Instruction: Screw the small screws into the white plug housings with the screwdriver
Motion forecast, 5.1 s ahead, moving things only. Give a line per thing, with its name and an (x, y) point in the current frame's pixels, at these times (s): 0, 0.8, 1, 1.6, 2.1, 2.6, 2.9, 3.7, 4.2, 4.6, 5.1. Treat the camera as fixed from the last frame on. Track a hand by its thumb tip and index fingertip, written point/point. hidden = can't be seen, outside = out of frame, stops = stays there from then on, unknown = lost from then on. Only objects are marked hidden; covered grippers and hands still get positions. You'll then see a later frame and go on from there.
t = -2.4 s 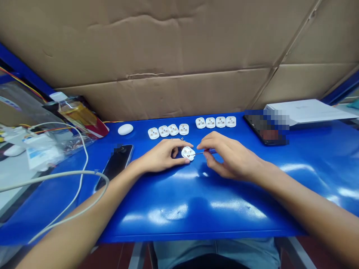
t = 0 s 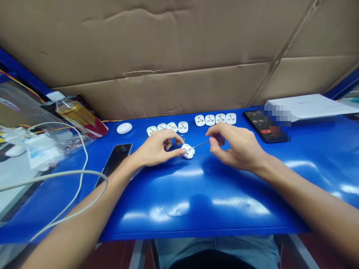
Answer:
red-handled screwdriver: (209, 141) (209, 143) (209, 143) (207, 143) (208, 144) (207, 145) (204, 145) (205, 143) (205, 146) (199, 145) (202, 144)
white plug housing: (188, 151) (188, 152) (189, 153) (188, 153) (187, 153) (187, 152) (185, 150) (187, 149) (186, 151) (182, 147) (184, 150)
left hand: (188, 151)/(184, 145) (190, 160)/(191, 148) (190, 160)/(192, 148) (190, 159)/(192, 148) (188, 158)/(192, 147) (188, 157)/(192, 146) (187, 155)/(190, 145) (189, 153)/(193, 143) (186, 156)/(191, 146) (183, 153)/(190, 144) (184, 154)/(191, 142)
right hand: (213, 141)/(207, 140) (210, 143)/(204, 141) (208, 140)/(204, 138) (208, 146)/(201, 146) (204, 148)/(201, 141) (204, 149)/(201, 144) (207, 149)/(197, 146) (210, 144)/(203, 140) (209, 145)/(204, 144) (202, 144)/(206, 149) (208, 144)/(202, 147)

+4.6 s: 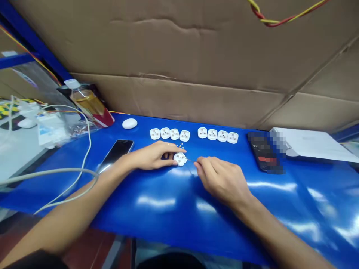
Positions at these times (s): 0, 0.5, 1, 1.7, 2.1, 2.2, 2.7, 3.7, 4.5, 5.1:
red-handled screwdriver: (196, 163) (199, 164) (203, 159) (204, 165) (204, 164) (205, 163) (205, 165) (202, 163) (204, 162) (202, 160)
white plug housing: (180, 158) (182, 161) (182, 160) (185, 165) (185, 164) stops
left hand: (180, 165)/(188, 156) (180, 166)/(190, 155) (183, 164)/(190, 154) (185, 170)/(193, 158) (185, 170)/(193, 158) (185, 170)/(192, 158) (184, 168)/(193, 157) (184, 167)/(192, 157) (184, 167)/(191, 156) (183, 154)/(183, 155)
right hand: (199, 163)/(202, 168) (204, 166)/(198, 167) (205, 163)/(199, 157) (206, 164)/(200, 158) (204, 166)/(198, 159) (203, 167)/(198, 158) (201, 168)/(199, 159) (205, 167)/(199, 164) (206, 167)/(199, 162) (204, 164)/(197, 160)

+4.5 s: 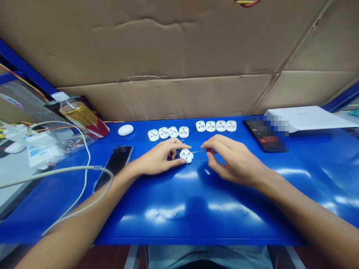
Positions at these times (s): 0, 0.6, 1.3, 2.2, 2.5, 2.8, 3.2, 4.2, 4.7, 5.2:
red-handled screwdriver: (207, 150) (205, 148) (207, 140) (203, 139) (198, 135) (206, 131) (211, 143) (209, 142) (209, 146) (207, 145)
white plug housing: (186, 156) (186, 156) (186, 155) (197, 136) (192, 131) stops
white plug housing: (201, 126) (201, 126) (201, 126) (201, 126) (201, 126) (201, 127) (205, 137) (193, 156) stops
left hand: (188, 161)/(193, 149) (185, 148)/(185, 149) (188, 159)/(181, 159) (182, 147)/(178, 150) (182, 146)/(175, 153) (182, 147)/(176, 152) (181, 147)/(175, 153) (196, 160)/(195, 150) stops
right hand: (210, 155)/(202, 151) (208, 152)/(200, 149) (208, 145)/(207, 141) (199, 140)/(197, 131) (196, 134)/(194, 124) (202, 131)/(201, 121) (206, 143)/(206, 135) (207, 139)/(211, 141) (204, 143)/(210, 146) (206, 144)/(207, 141)

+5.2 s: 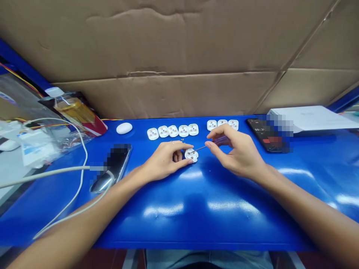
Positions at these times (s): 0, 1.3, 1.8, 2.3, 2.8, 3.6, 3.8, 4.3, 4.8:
red-handled screwdriver: (209, 145) (209, 151) stops
right hand: (207, 143)/(209, 140) (206, 151)/(204, 147) (209, 153)/(205, 151) (210, 155)/(204, 149) (211, 153)/(203, 147) (209, 157)/(203, 150) (206, 153)/(204, 146) (210, 154)/(203, 150) (212, 154)/(204, 148)

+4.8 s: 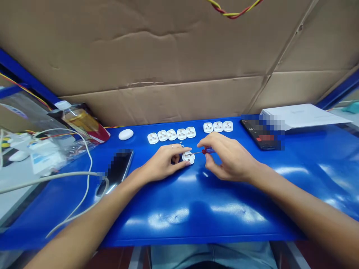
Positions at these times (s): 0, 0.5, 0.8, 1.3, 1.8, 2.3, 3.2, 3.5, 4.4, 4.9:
left hand: (192, 162)/(194, 154) (191, 162)/(193, 153) (191, 162)/(194, 152) (190, 162)/(194, 149) (184, 149)/(185, 149) (183, 145)/(185, 142) (191, 166)/(192, 149) (190, 165)/(192, 151) (192, 166)/(193, 155) (192, 167)/(193, 155)
right hand: (207, 154)/(199, 149) (206, 155)/(197, 151) (207, 151)/(199, 147) (205, 154)/(197, 150) (207, 148)/(199, 142) (209, 146)/(202, 139) (203, 151)/(202, 152) (202, 151)/(201, 152) (200, 155)/(197, 150) (204, 160)/(191, 150)

